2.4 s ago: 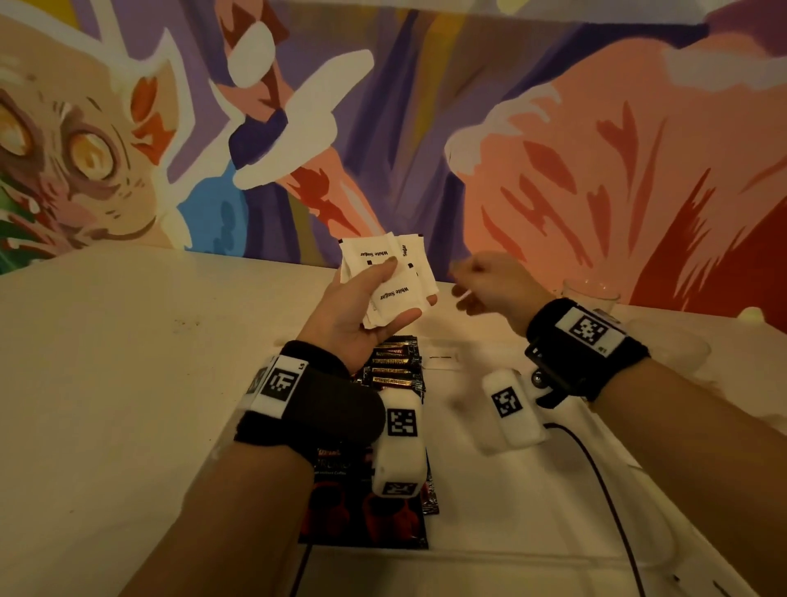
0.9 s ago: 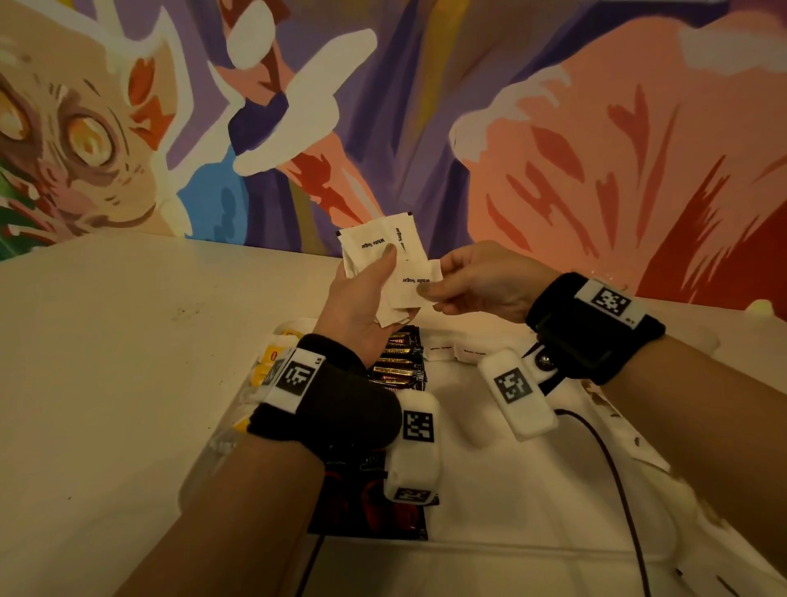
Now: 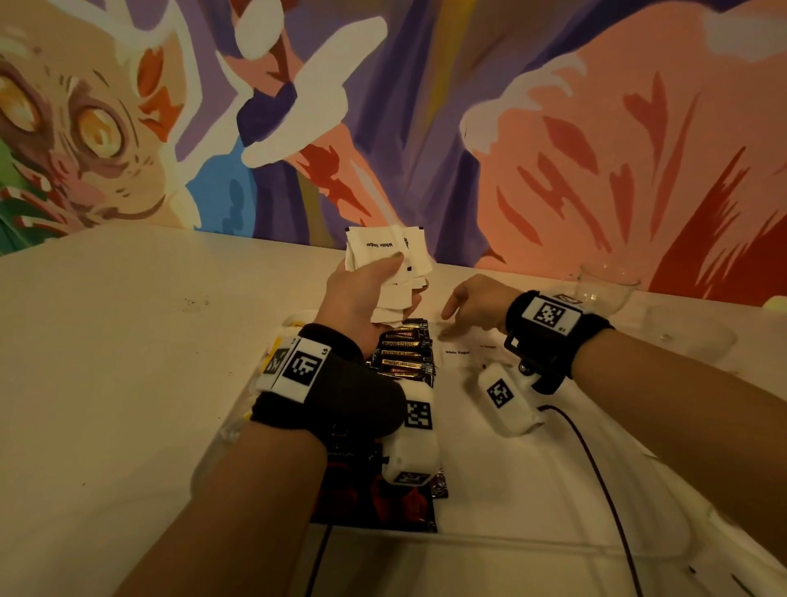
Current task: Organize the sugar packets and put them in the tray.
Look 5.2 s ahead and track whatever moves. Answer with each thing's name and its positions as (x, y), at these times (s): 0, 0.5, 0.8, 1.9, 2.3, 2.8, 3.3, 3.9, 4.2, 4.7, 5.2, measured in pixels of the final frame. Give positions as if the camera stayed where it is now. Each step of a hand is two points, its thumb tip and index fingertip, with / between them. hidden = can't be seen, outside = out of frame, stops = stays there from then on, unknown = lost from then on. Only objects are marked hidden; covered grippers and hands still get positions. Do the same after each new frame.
stack of white sugar packets: (386, 261) (416, 269) (422, 276) (412, 277) (410, 274) (397, 267) (425, 284) (411, 294) (416, 293) (404, 287) (412, 278)
white sugar packet: hidden (433, 256) (478, 240) (495, 354) (495, 354) (495, 354) (495, 354) hidden hidden hidden hidden
white sugar packet: hidden hidden hidden (446, 273) (463, 276) (465, 355) (460, 366) (460, 366) (460, 366) (460, 366) hidden
white sugar packet: hidden hidden hidden hidden hidden hidden (461, 294) (504, 368) stops
white sugar packet: hidden hidden hidden hidden hidden hidden hidden (417, 282) (444, 286) (489, 325) (465, 388)
left hand: (403, 260)/(399, 246) (449, 286)/(436, 257) (448, 287)/(437, 264) (430, 285)/(429, 273) (431, 284)/(424, 265) (410, 275)/(405, 259) (448, 298)/(444, 276) (415, 262)/(432, 266) (439, 281)/(436, 273) (406, 285)/(413, 272) (450, 297)/(435, 273)
right hand: (440, 333)/(443, 321) (412, 265)/(427, 240) (469, 236)/(478, 219) (485, 309)/(505, 315) (460, 290)/(464, 274) (484, 355)/(482, 344) (449, 273)/(455, 283) (512, 366)/(521, 356) (475, 253)/(467, 275) (478, 311)/(458, 294) (462, 244)/(448, 273)

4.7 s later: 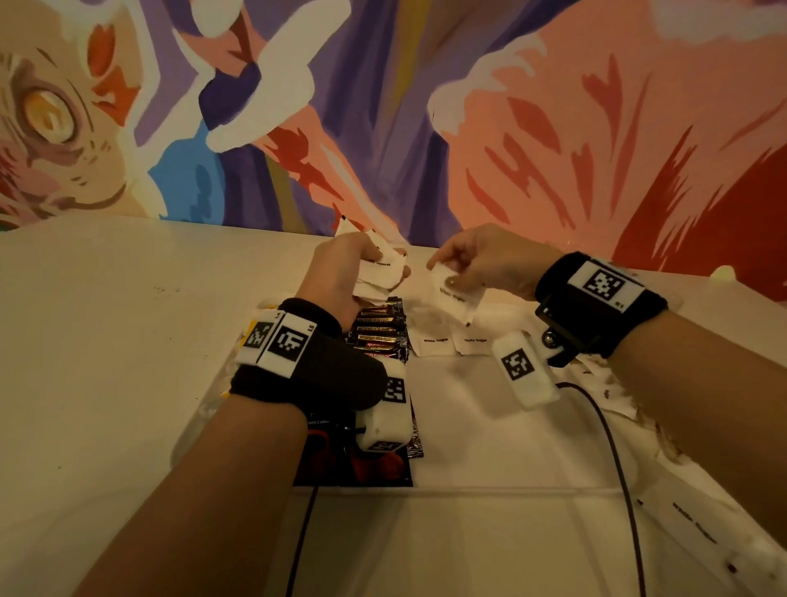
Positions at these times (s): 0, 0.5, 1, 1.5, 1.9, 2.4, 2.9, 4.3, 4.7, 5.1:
stack of white sugar packets: (376, 263) (384, 254) (394, 270) (414, 271) (410, 260) (426, 254) (391, 270) (399, 278) (407, 279) (405, 257)
white sugar packet: (456, 293) (437, 357) stops
white sugar packet: hidden (418, 275) (470, 264) (484, 353) (482, 356) (482, 356) hidden hidden hidden hidden
white sugar packet: hidden hidden hidden hidden (450, 278) (465, 262) (460, 348) (490, 376) (486, 370) (493, 375)
white sugar packet: hidden hidden hidden hidden hidden hidden hidden (405, 304) (411, 306) (432, 298)
left hand: (378, 261)/(384, 248) (420, 271)/(406, 249) (402, 263)/(406, 253) (422, 267)/(426, 256) (447, 275)/(443, 261) (464, 279)/(457, 262) (396, 252)/(408, 248) (403, 277)/(415, 271) (410, 277)/(419, 274) (422, 261)/(427, 256)
right hand: (448, 285)/(429, 270) (430, 220)/(419, 248) (472, 278)/(473, 257) (485, 349)/(484, 339) (463, 247)/(457, 267) (470, 271)/(473, 231) (471, 337)/(460, 329) (471, 354)/(461, 329) (491, 394)/(471, 353) (418, 307)/(428, 304)

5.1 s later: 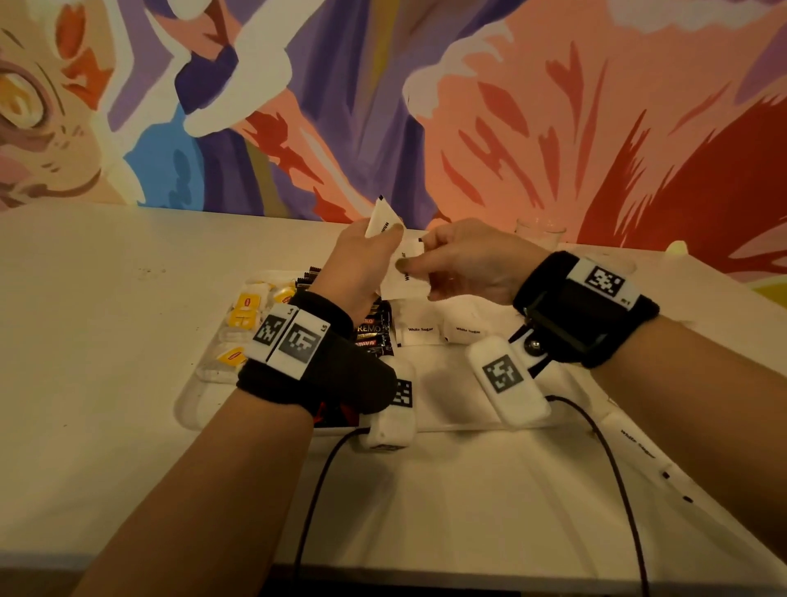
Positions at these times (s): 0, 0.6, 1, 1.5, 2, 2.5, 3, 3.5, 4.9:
stack of white sugar packets: (385, 227) (391, 249) (393, 267) (389, 268) (430, 304) (431, 364) hidden hidden (425, 369)
white sugar packet: (409, 259) (424, 331) (420, 341) stops
white sugar packet: hidden hidden (418, 261) (476, 260) (477, 336) (468, 343) stops
small bunch of white sugar packets: (658, 462) (658, 462) (658, 462) (658, 462) (658, 462) (658, 462) (658, 462) (654, 450) (455, 280)
left hand: (400, 228)/(405, 225) (396, 242)/(398, 234) (429, 260)/(419, 251) (392, 258)/(406, 238) (422, 287)/(438, 270) (425, 338)/(417, 327) (608, 404)/(588, 393) (708, 488)/(613, 432) (467, 266)/(486, 265)
right hand: (397, 269)/(407, 266) (438, 335)/(438, 315) (420, 233)/(411, 247) (465, 270)/(450, 243) (479, 334)/(480, 317) (493, 326)/(484, 313) (683, 326)/(659, 320) (664, 468)/(646, 417) (487, 285)/(480, 265)

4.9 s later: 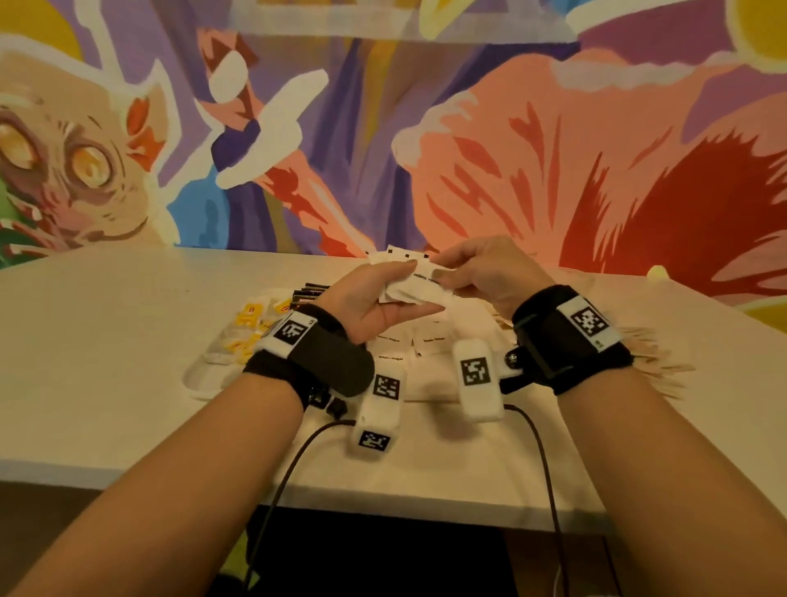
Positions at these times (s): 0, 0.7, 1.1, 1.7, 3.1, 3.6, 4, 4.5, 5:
small bunch of white sugar packets: (412, 278) (362, 266) (364, 296) (371, 283) hidden (405, 268) (396, 258) (381, 278) (398, 319)
white sugar packet: hidden (423, 308) (434, 347) (423, 341) (430, 343) (433, 346) (433, 346) (433, 346) hidden
white sugar packet: hidden hidden hidden (389, 291) (387, 376) stops
white sugar packet: hidden hidden hidden hidden hidden hidden hidden (412, 284) (442, 352)
left hand: (418, 264)/(433, 263) (396, 270)/(391, 275) (382, 289)/(382, 291) (400, 299)/(408, 284) (394, 354)/(388, 313) (432, 280)/(409, 298) (412, 256)/(425, 264) (397, 256)/(412, 267) (387, 313)/(394, 304)
right hand: (435, 280)/(432, 266) (429, 303)/(428, 294) (451, 334)/(446, 322) (389, 291)/(393, 282) (444, 365)/(437, 337) (427, 298)/(422, 296) (417, 250)/(416, 254) (423, 284)/(426, 262) (454, 356)/(458, 348)

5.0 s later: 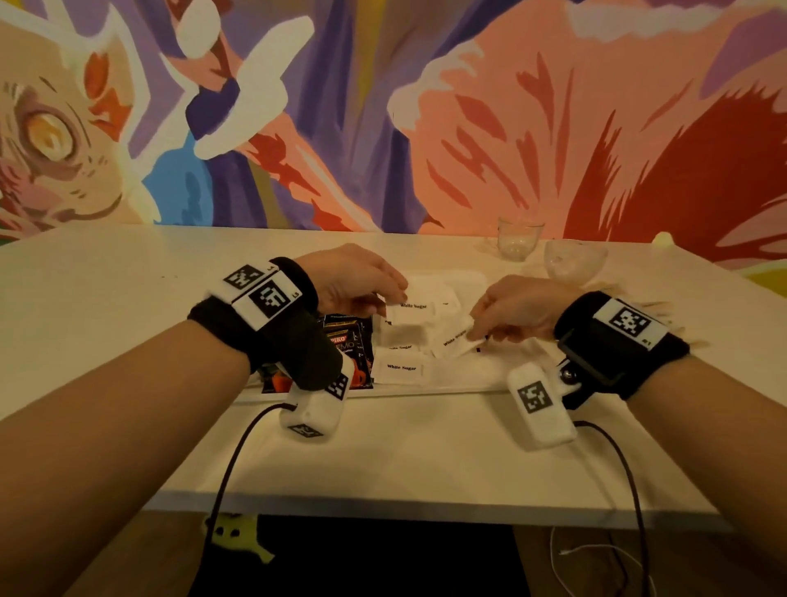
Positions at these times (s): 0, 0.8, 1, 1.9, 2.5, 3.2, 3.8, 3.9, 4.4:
small bunch of white sugar packets: (411, 308) (409, 367) hidden hidden hidden hidden hidden hidden hidden
white sugar packet: (456, 338) (463, 367) stops
few white sugar packets: hidden (545, 327) (545, 327) (546, 260) (476, 241) (350, 252) (363, 300) (358, 281) (384, 341)
white sugar packet: hidden hidden hidden hidden hidden (422, 269) (417, 360) (404, 370) (404, 370)
left hand: (398, 302)/(405, 291) (420, 372)/(411, 347) (424, 352)/(420, 334) (505, 266)/(511, 273) (468, 213)/(488, 228) (357, 256)/(371, 235) (354, 307)/(389, 296) (359, 290)/(383, 267) (437, 328)/(438, 313)
right hand: (469, 343)/(473, 334) (522, 279)/(509, 278) (562, 284)/(549, 284) (546, 269)/(556, 270) (488, 252)/(465, 221) (438, 274)/(424, 254) (431, 355)/(423, 345) (419, 335)/(414, 330) (449, 273)/(459, 261)

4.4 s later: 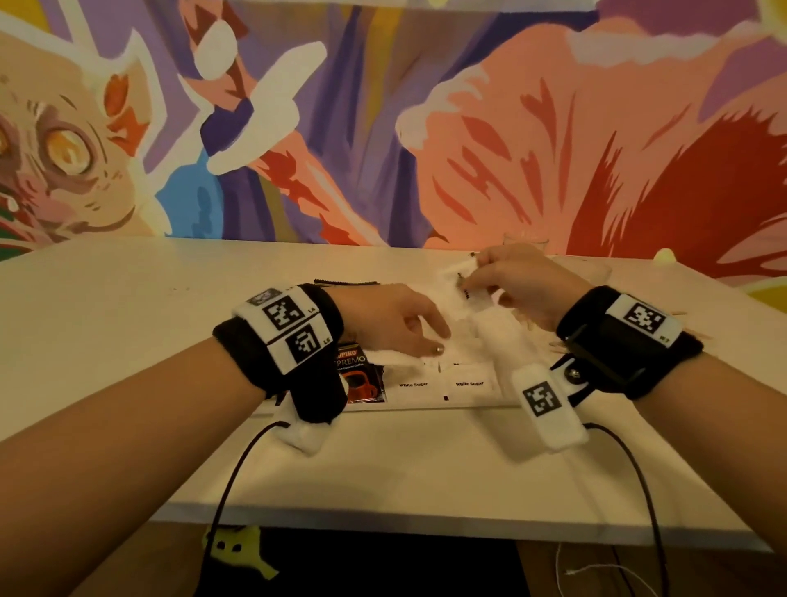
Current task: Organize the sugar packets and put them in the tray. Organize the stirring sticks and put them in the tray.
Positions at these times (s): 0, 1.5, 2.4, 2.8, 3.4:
white sugar packet: (464, 283) (446, 336) (458, 345) (458, 345) hidden
left hand: (448, 343)/(448, 328) (409, 382)/(399, 338) (420, 374)/(408, 346) (427, 345)/(411, 335) (481, 349)/(468, 351)
right hand: (458, 289)/(469, 278) (449, 321)/(426, 304) (482, 354)/(489, 356) (499, 327)/(485, 328) (477, 301)/(466, 302)

